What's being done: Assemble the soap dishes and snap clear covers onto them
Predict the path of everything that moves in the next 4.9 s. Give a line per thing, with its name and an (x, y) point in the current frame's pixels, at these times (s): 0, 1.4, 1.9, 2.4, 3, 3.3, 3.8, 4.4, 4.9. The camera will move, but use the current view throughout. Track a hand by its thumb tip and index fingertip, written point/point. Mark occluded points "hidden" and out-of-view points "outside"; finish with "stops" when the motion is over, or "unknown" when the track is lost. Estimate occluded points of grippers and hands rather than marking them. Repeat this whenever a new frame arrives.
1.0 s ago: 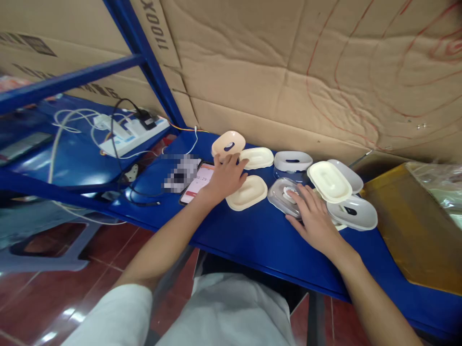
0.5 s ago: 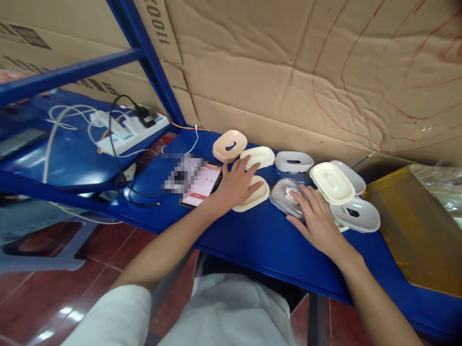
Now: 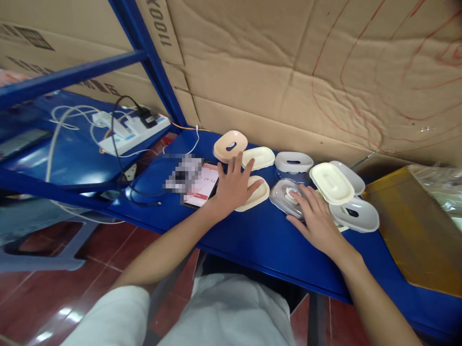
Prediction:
cream soap dish base: (258, 158) (257, 160) (271, 149) (284, 203) (268, 236) (268, 236) (268, 236) (264, 245) (271, 249)
gray slotted soap dish tray: (294, 161) (294, 161) (294, 161) (294, 161) (294, 161) (294, 161) (294, 161) (280, 229) (285, 237)
left hand: (259, 180)/(252, 160) (256, 170)/(257, 170) (267, 165)/(266, 164) (276, 217)/(285, 215) (249, 220)/(251, 212) (242, 210)/(246, 203) (248, 259)/(257, 230) (248, 257)/(253, 217) (249, 254)/(258, 223)
right hand: (289, 215)/(290, 193) (289, 214)/(288, 195) (291, 214)/(290, 193) (294, 219)/(297, 196) (285, 229)/(276, 219) (295, 221)/(286, 212) (310, 176)/(301, 164) (294, 253)/(288, 243) (297, 267)/(289, 253)

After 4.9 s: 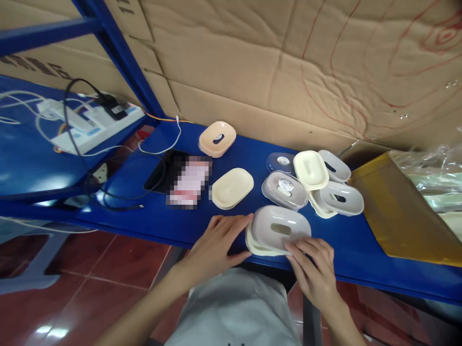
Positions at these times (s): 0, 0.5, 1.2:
gray slotted soap dish tray: (281, 229) (270, 237) (269, 235)
left hand: (245, 249)/(253, 218) (250, 252)/(257, 226) (248, 250)/(257, 227)
right hand: (293, 255)/(286, 244) (286, 260)/(271, 247) (293, 172)/(282, 158)

